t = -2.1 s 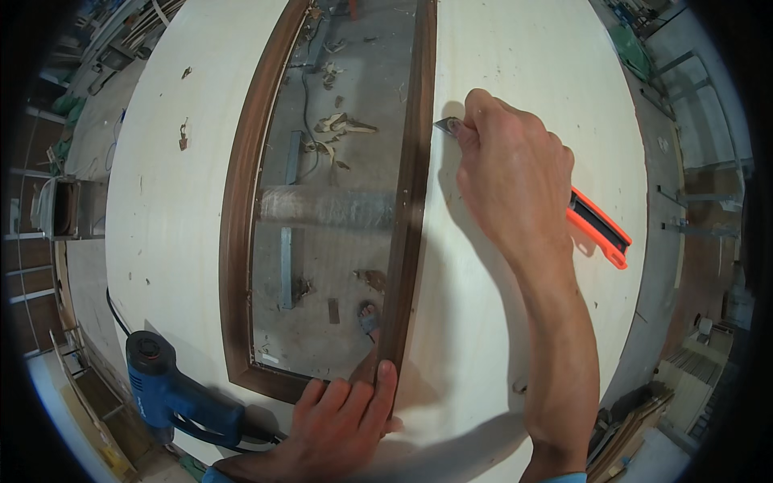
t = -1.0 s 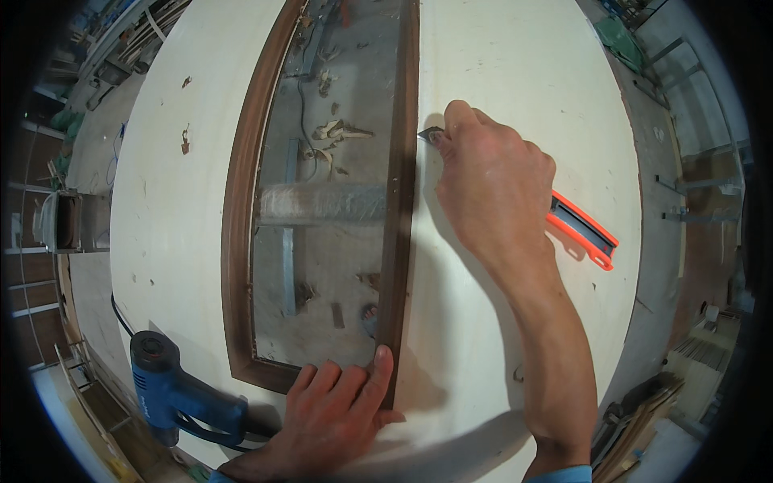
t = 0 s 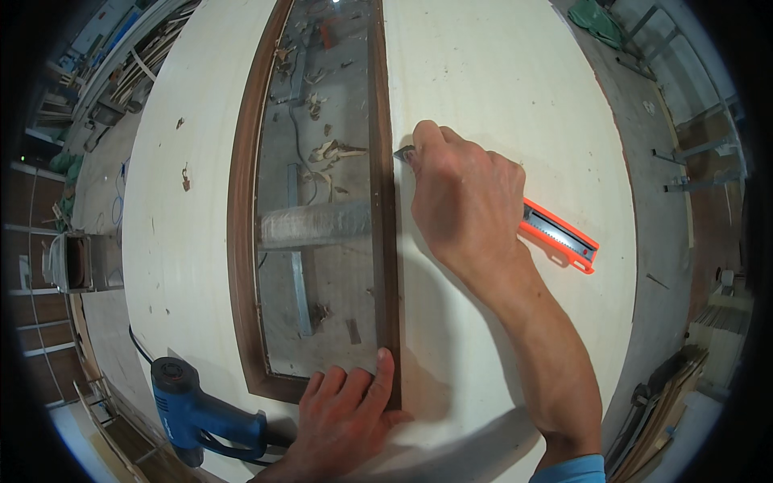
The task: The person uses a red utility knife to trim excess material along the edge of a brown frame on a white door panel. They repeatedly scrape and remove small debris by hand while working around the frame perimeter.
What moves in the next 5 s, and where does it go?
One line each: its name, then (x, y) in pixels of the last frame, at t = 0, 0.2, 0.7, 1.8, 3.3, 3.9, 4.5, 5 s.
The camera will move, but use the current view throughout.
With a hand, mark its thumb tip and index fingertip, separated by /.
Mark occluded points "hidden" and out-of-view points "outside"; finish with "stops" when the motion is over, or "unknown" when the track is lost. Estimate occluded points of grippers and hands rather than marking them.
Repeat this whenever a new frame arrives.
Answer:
red utility knife: (525, 216) (527, 220) (524, 252) (620, 373) outside (436, 34) (394, 91) (403, 90)
left hand: (415, 417)/(389, 346) (414, 416)/(388, 346) (408, 415)/(382, 352) (598, 395)/(595, 360) outside (518, 188)/(501, 178) (466, 115)/(417, 153) (466, 116)/(415, 155)
right hand: (433, 162)/(437, 168) (433, 168)/(438, 173) (431, 198)/(435, 200) (598, 383)/(606, 382) outside (451, 18)/(425, 21) (405, 57)/(384, 84) (414, 53)/(387, 78)

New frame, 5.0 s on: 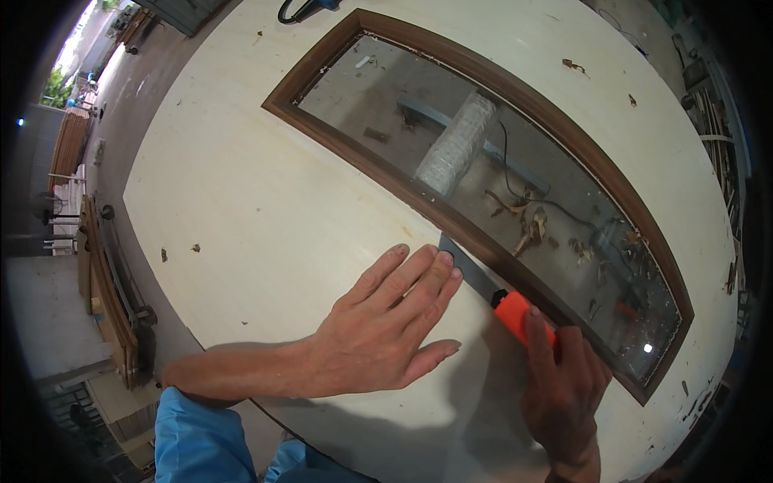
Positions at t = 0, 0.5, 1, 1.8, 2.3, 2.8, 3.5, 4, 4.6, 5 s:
red utility knife: (516, 314) (515, 313) (511, 308) (508, 302) (506, 300) (503, 304) (498, 301) (497, 297) (491, 288) (488, 285)
left hand: (449, 347)/(452, 274) (450, 347)/(452, 272) (448, 344)/(448, 274) (448, 340)/(446, 266) (444, 329)/(443, 263) (439, 327)/(436, 266) (442, 329)/(435, 260) (439, 324)/(433, 258) (438, 324)/(431, 251) (442, 320)/(430, 248)
right hand: (540, 355)/(537, 310) (539, 356)/(537, 306) (540, 351)/(532, 306) (531, 349)/(530, 298) (521, 327)/(521, 294) (528, 339)/(524, 297) (520, 341)/(521, 289) (519, 333)/(518, 288) (506, 325)/(511, 274) (509, 321)/(515, 277)

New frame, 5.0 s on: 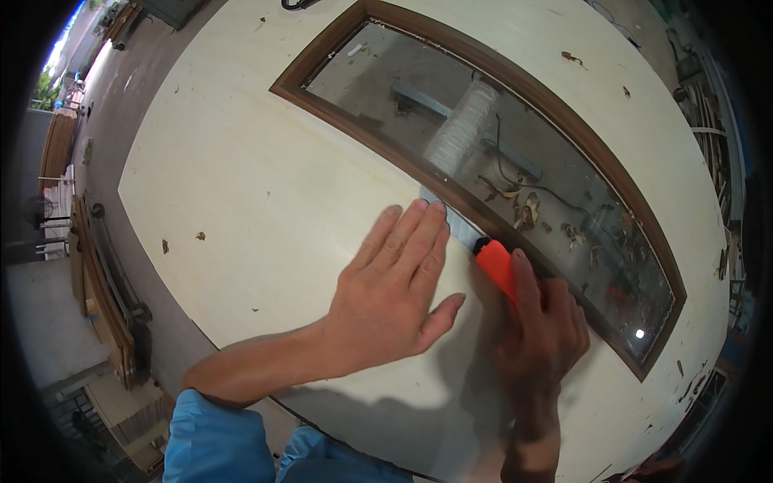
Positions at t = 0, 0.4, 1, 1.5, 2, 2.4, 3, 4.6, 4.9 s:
red utility knife: (496, 262) (497, 261) (509, 273) (505, 279) (504, 272) (506, 270) (499, 274) (496, 278) (506, 274)
left hand: (453, 297)/(442, 226) (448, 294)/(436, 228) (445, 304)/(451, 239) (447, 317)/(453, 246) (452, 310)/(452, 239) (450, 314)/(450, 242) (443, 309)/(439, 244) (436, 310)/(442, 251) (435, 310)/(448, 250)
right hand: (516, 297)/(521, 255) (509, 292)/(518, 253) (522, 308)/(534, 262) (524, 312)/(525, 262) (516, 301)/(532, 263) (514, 300)/(533, 264) (513, 304)/(527, 269) (507, 304)/(523, 266) (513, 308)/(532, 266)

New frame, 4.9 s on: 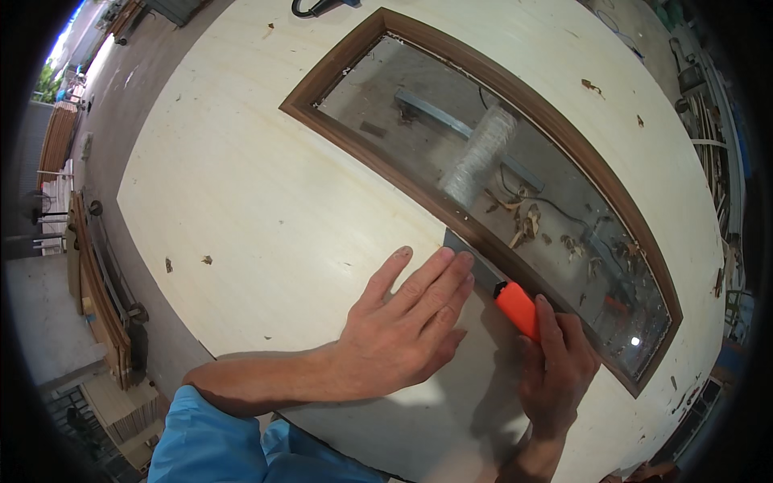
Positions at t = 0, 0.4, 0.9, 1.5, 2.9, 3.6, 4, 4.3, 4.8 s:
red utility knife: (516, 304) (512, 306) (508, 306) (505, 308) (502, 298) (502, 305) (518, 295) (589, 313) (621, 312)
left hand: (446, 337)/(461, 282) (448, 337)/(462, 279) (453, 326)/(458, 275) (449, 330)/(453, 277) (449, 321)/(451, 272) (451, 330)/(454, 285) (475, 325)/(477, 287) (469, 392)/(488, 368) (468, 372)/(498, 335)
right hand: (520, 336)/(540, 297) (514, 337)/(535, 298) (515, 330)/(535, 300) (511, 335)/(532, 301) (506, 325)/(530, 295) (508, 338)/(525, 298) (516, 321)/(533, 286) (573, 333)/(586, 288) (610, 340)/(601, 300)

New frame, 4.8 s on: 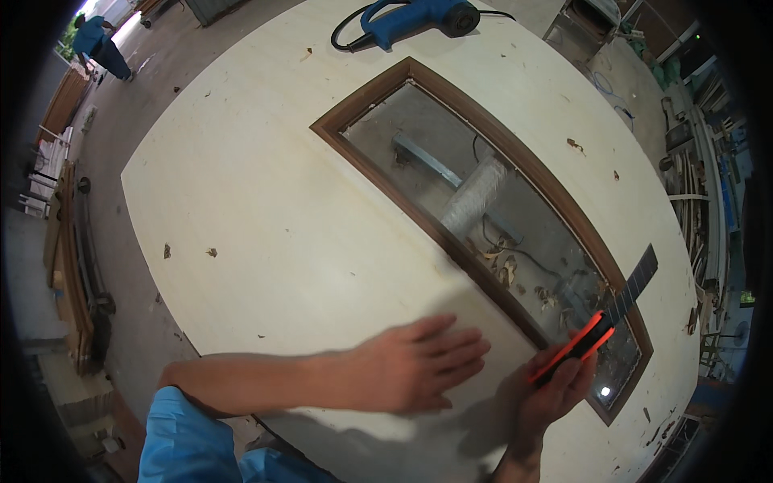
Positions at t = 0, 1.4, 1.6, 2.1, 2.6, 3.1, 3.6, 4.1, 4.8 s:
red utility knife: (591, 336) (513, 336) (513, 332) (513, 341) (519, 345) (509, 339) (509, 341) (504, 341) (508, 336)
left hand: (448, 389)/(478, 354) (450, 359)/(466, 317) (450, 361)/(467, 314) (456, 366)/(471, 311) (466, 363)/(480, 313) (452, 366)/(467, 312) (449, 368)/(467, 312) (452, 363)/(466, 309) (451, 364)/(465, 305)
right hand: (581, 358)/(572, 328) (524, 365)/(521, 332) (530, 365)/(516, 329) (524, 374)/(513, 337) (524, 362)/(513, 328) (525, 375)/(511, 333) (526, 376)/(511, 335) (518, 377)/(508, 334) (524, 372)/(516, 330)

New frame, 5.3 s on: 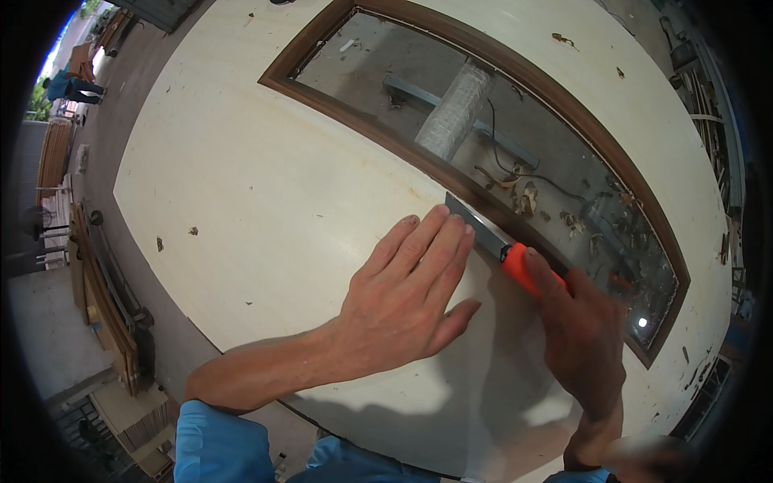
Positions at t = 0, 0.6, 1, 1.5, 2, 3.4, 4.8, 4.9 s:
left hand: (461, 304)/(462, 235) (458, 307)/(463, 233) (461, 304)/(461, 230) (460, 301)/(457, 224) (459, 298)/(458, 228) (452, 302)/(458, 235) (452, 299)/(455, 259) (452, 300)/(456, 253)
right hand: (549, 305)/(532, 253) (544, 307)/(534, 251) (542, 299)/(531, 245) (536, 294)/(521, 238) (539, 296)/(533, 247) (551, 302)/(545, 248) (536, 283)/(553, 244) (538, 282)/(555, 241)

